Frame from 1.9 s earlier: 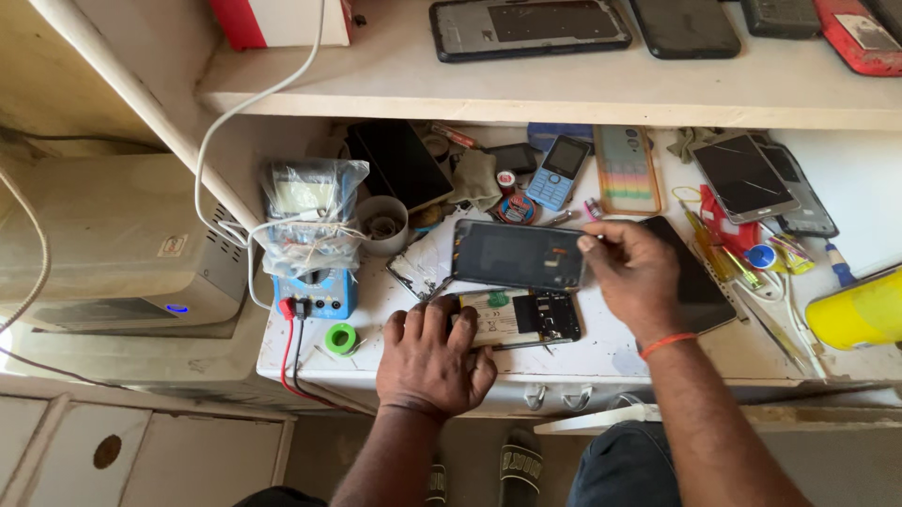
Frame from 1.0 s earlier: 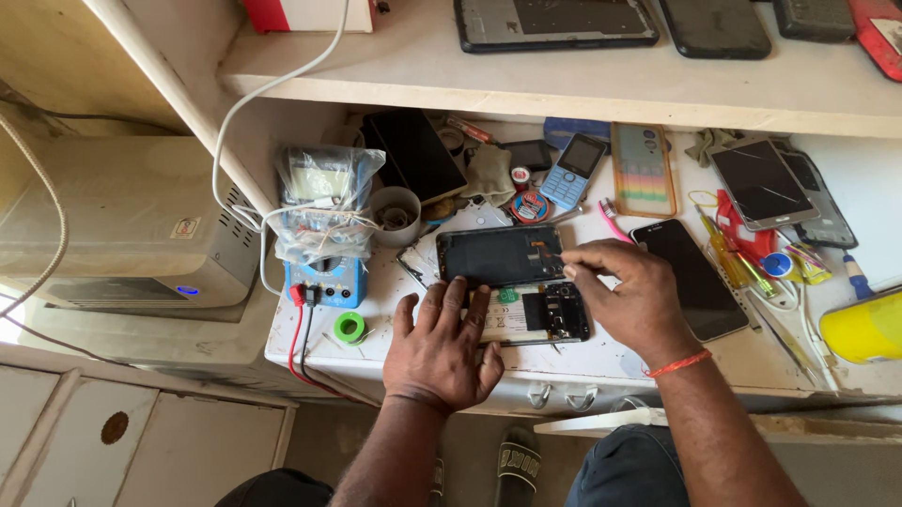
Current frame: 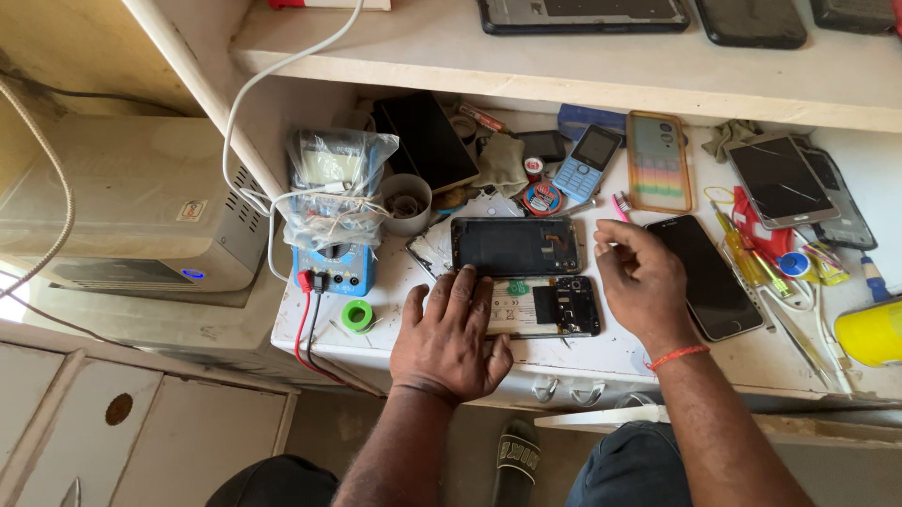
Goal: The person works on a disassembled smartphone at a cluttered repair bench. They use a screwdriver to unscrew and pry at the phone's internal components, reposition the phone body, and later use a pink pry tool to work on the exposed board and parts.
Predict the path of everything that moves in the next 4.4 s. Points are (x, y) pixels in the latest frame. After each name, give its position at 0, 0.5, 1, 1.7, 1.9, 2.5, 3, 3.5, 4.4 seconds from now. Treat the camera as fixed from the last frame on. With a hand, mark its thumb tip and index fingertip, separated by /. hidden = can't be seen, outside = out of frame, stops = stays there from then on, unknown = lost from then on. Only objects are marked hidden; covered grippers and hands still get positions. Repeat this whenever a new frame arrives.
silver precision screwdriver: (576, 208) (576, 208) (576, 208) (607, 241) (656, 234) (636, 289) (642, 283) (607, 289) (604, 281)
left hand: (503, 338)/(483, 276) (501, 339)/(488, 279) (493, 341)/(487, 283) (494, 341)/(487, 290) (494, 338)/(491, 290) (497, 335)/(489, 283) (510, 321)/(504, 277) (510, 320)/(502, 275) (538, 373)/(542, 308)
right hand: (597, 249)/(598, 227) (593, 254)/(580, 240) (638, 267)/(647, 268) (606, 248)/(606, 237) (672, 244)/(679, 234) (660, 283)/(663, 281) (652, 283)/(666, 261) (609, 281)/(620, 260) (583, 289)/(614, 235)

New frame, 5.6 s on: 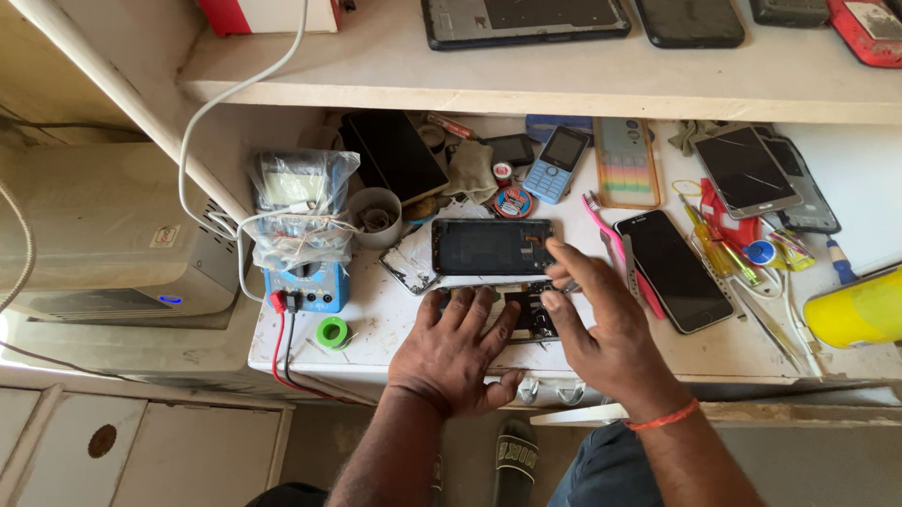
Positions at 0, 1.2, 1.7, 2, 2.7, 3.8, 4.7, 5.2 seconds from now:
left hand: (518, 377)/(511, 303) (517, 377)/(508, 302) (519, 378)/(510, 301) (519, 378)/(510, 299) (520, 378)/(508, 302) (518, 379)/(495, 309) (517, 379)/(493, 310) (519, 377)/(512, 304)
right hand: (549, 298)/(556, 240) (547, 295)/(553, 242) (539, 295)/(555, 237) (539, 299)/(553, 242) (544, 295)/(570, 234) (555, 288)/(576, 231) stops

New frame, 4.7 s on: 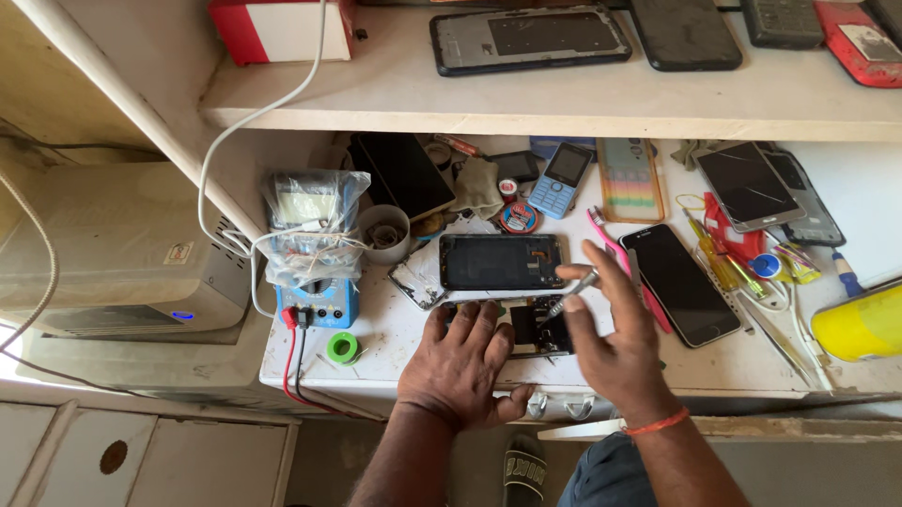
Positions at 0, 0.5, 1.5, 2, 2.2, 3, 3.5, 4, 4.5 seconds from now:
silver precision screwdriver: (571, 296) (571, 296) (596, 296) (609, 301) (609, 298) (605, 302) (597, 300) (594, 303) (603, 298)
left hand: (527, 394)/(501, 325) (528, 392)/(520, 319) stops
right hand: (564, 301)/(587, 248) (563, 304)/(585, 247) (590, 298)/(622, 248) (599, 304)/(623, 257) (599, 301)/(623, 254) (592, 307)/(612, 262) (588, 315)/(599, 261) (580, 321)/(587, 269) (585, 315)/(605, 263)

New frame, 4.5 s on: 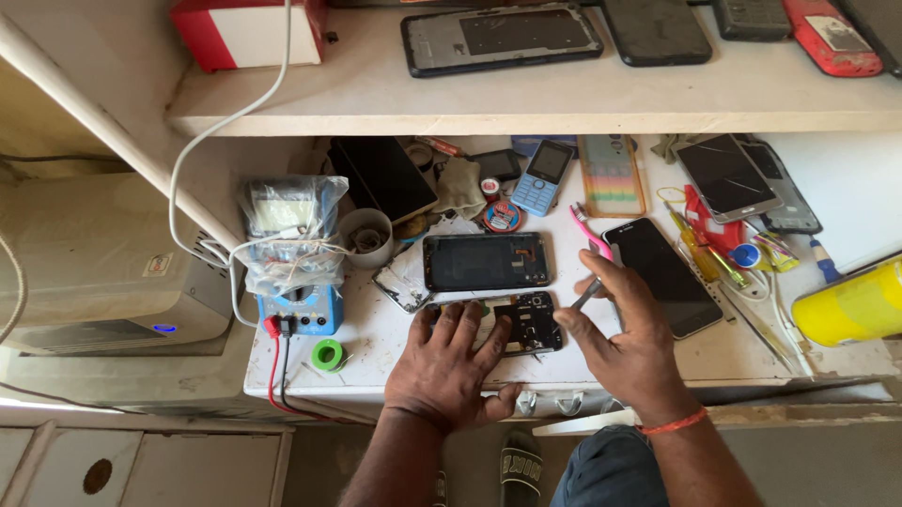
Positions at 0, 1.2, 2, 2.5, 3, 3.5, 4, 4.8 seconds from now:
right hand: (570, 311)/(587, 259) (555, 311)/(573, 253) (582, 304)/(588, 246) (563, 309)/(581, 252) (570, 308)/(590, 248) (574, 305)/(594, 246) (573, 312)/(594, 249) (575, 313)/(602, 248)

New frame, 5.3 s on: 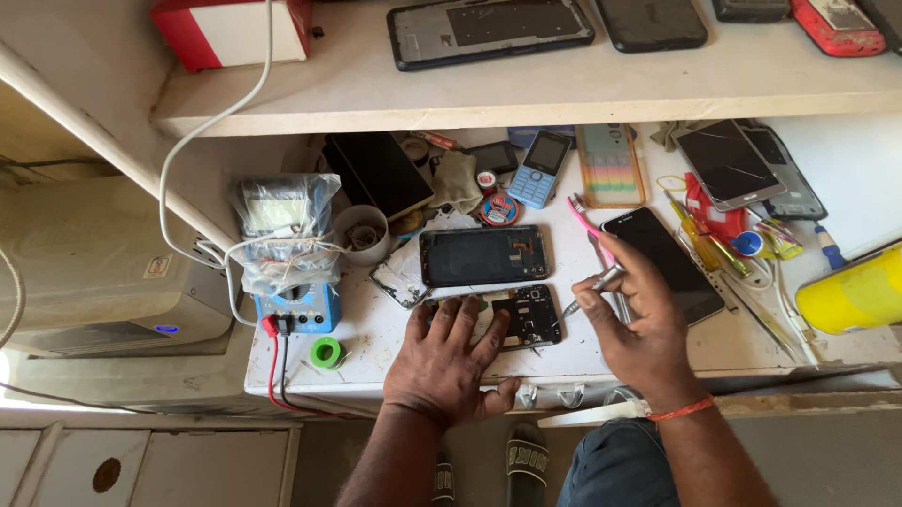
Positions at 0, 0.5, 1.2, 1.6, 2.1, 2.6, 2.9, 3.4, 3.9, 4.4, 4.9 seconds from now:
silver precision screwdriver: (591, 292) (599, 276) (573, 276) (568, 277) (581, 272) (580, 265) (583, 272) (580, 273) stops
right hand: (581, 294)/(604, 236) (593, 278)/(625, 229) (554, 290)/(574, 235) (563, 289)/(557, 243) (567, 285)/(578, 232) (562, 283)/(576, 227) (576, 280)/(588, 223) (569, 279)/(585, 219) (580, 273)/(593, 217) (574, 275)/(585, 226) (564, 280)/(580, 226)

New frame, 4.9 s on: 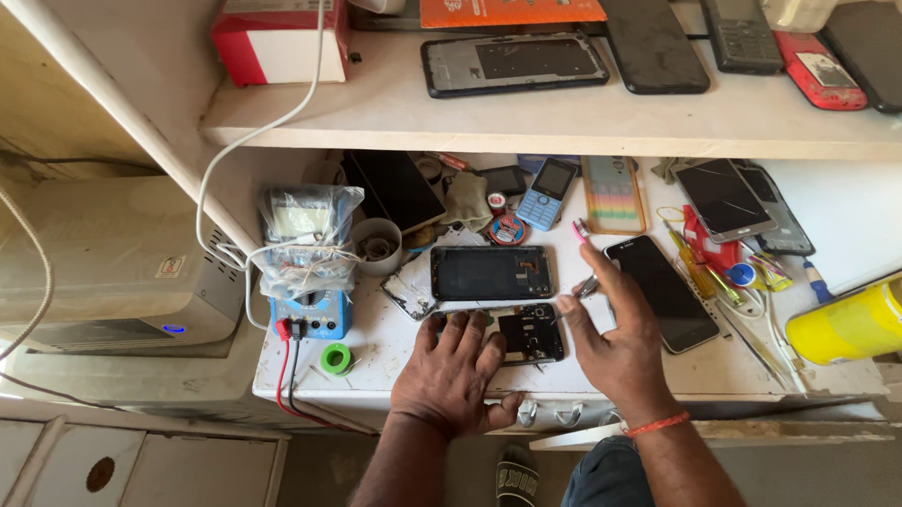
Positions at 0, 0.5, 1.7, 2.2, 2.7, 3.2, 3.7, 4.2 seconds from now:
silver precision screwdriver: (579, 293) (585, 294) (581, 294) (587, 296) (585, 297) (600, 298) (602, 292) (589, 301)
right hand: (570, 300)/(587, 250) (576, 301)/(596, 247) (573, 302)/(590, 253) (582, 295)/(601, 245) (574, 302)/(594, 253) (598, 295)/(622, 251) (604, 296)/(616, 294) (598, 315)/(595, 306)

